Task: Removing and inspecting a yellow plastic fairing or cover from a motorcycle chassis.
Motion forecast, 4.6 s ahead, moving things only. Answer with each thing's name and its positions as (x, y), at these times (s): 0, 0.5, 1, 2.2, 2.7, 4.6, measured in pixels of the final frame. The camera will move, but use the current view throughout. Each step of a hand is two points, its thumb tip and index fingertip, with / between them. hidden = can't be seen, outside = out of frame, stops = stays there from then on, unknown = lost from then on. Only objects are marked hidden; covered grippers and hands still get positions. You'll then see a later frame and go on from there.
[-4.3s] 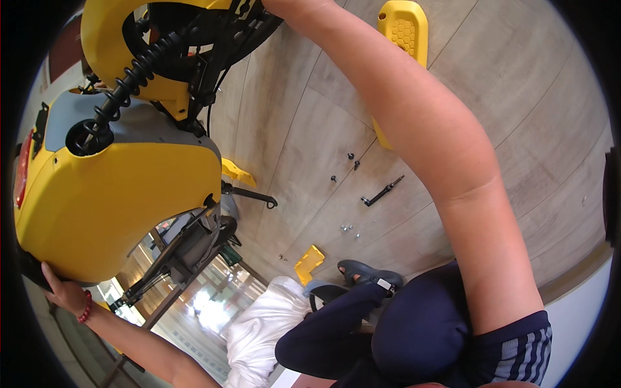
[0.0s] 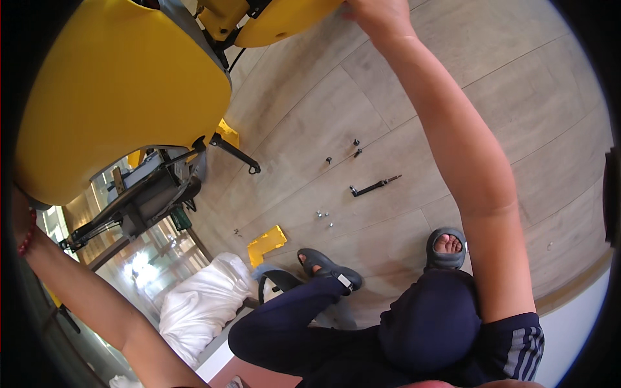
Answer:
yellow plastic swingarm cover: (296, 17) (267, 17) outside outside outside outside
partly dismantled yellow scooter: hidden hidden (91, 110) (80, 115) (79, 123) (79, 116)

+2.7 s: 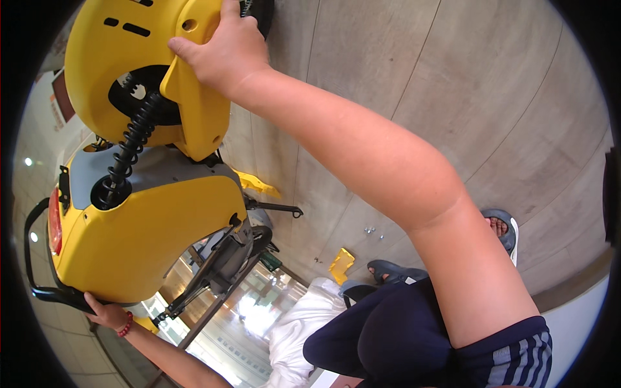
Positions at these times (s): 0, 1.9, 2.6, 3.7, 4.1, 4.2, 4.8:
left hand: (91, 293)/(79, 292) (88, 290)/(80, 283) (86, 289)/(79, 282) (93, 293)/(83, 283) (89, 287)/(81, 280) stops
right hand: (178, 39)/outside (177, 49)/outside (181, 49)/outside (176, 42)/outside (177, 45)/outside (179, 44)/outside (172, 51)/outside

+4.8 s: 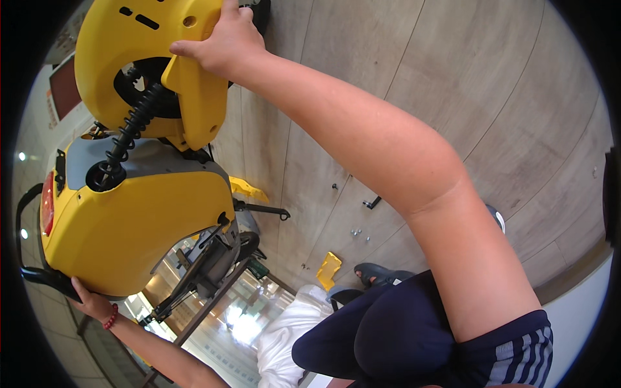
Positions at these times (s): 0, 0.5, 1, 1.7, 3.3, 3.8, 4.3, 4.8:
yellow plastic swingarm cover: (202, 78) (202, 82) (202, 84) (200, 84) (201, 115) stops
small black bolt: (343, 164) (343, 164) (343, 164) (343, 164) (343, 164) (346, 162) (339, 149) (332, 99)
left hand: (71, 278)/(66, 271) (72, 282)/(65, 277) (71, 285)/(65, 277) (70, 282)/(64, 274) (76, 288)/(65, 284) unknown
right hand: (179, 45)/outside (181, 47)/outside (193, 39)/outside (186, 46)/outside (245, 18)/(256, 5) (356, 167)/(353, 159) (348, 158)/(343, 154) (331, 106)/(334, 105)

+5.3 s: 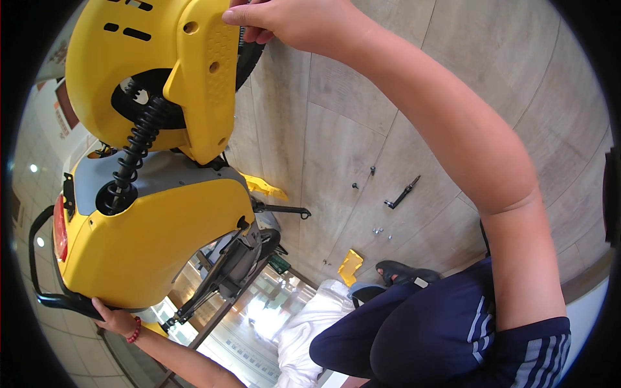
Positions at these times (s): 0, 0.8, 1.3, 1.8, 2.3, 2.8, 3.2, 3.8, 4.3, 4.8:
yellow plastic swingarm cover: (207, 76) (202, 97) stops
partly dismantled yellow scooter: (155, 231) (157, 226) (144, 252) (170, 285) (176, 262) (151, 330) (150, 319) (158, 319) stops
small black bolt: (350, 74) (353, 37) (391, 65) (310, 154) stops
left hand: (93, 298)/(86, 293) (99, 297)/(89, 294) (99, 281)/(86, 275) (96, 275)/(79, 270) (104, 250)/(82, 232) (168, 342)/(162, 343) (191, 342)/(184, 336) (183, 343)/(183, 339) (179, 344)/(181, 342) (185, 342)/(184, 338)
right hand: (236, 12)/(240, 15) (353, 36)/(359, 34) (390, 46)/(388, 34) (68, 266)/(58, 250) (74, 233)/(69, 216) (77, 222)/(73, 199) (74, 213)/(69, 185) (104, 212)/(79, 172) (106, 208)/(77, 178) (95, 230)/(79, 189)

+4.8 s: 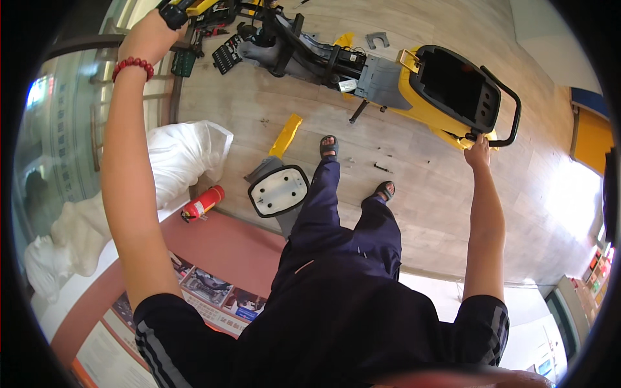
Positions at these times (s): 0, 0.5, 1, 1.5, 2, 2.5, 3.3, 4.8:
partly dismantled yellow scooter: (393, 85) (396, 91) (401, 92) (396, 95) (386, 99) (377, 101) (365, 94) (415, 60)
left hand: (169, 29)/(164, 21) (168, 34)/(162, 28) (176, 36)/(170, 30) (181, 37)/(173, 30) (178, 33)/(172, 26) (172, 41)/(169, 39) (175, 23)/(173, 20) (169, 8)/(162, 1)
right hand: (468, 147)/(479, 132) (418, 216)/(419, 218) (427, 236)/(425, 234) (433, 229)/(433, 225) (432, 228)/(430, 226) (426, 225)/(425, 222) (409, 225)/(408, 223) (503, 122)/(500, 127)

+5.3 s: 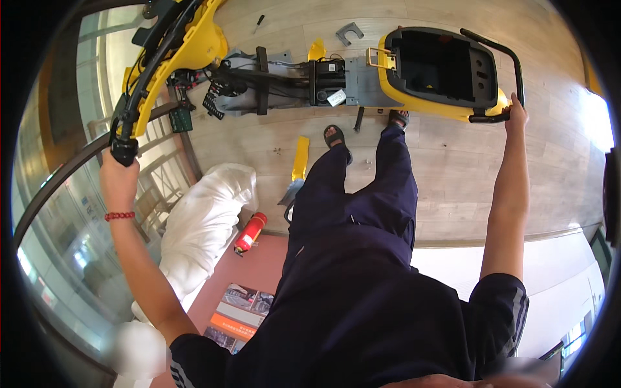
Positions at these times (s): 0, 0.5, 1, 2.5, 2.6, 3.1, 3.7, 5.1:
partly dismantled yellow scooter: (374, 80) (383, 66) (394, 58) (384, 61) (386, 59) (376, 74) (374, 73) (383, 58)
left hand: (130, 154)/(121, 146) (134, 170)/(123, 159) (141, 179)/(129, 170) (151, 176)/(137, 169) (154, 180)/(138, 169) (390, 119)/(381, 119) (477, 111)/(478, 112) (474, 117)/(475, 122)
right hand: (512, 92)/(512, 101) (511, 89)/(511, 96) (504, 78)/(507, 86) (503, 79)/(504, 86) (503, 80)/(505, 86) (489, 76)/(489, 84) (483, 84)/(482, 92) (483, 61)/(486, 71)

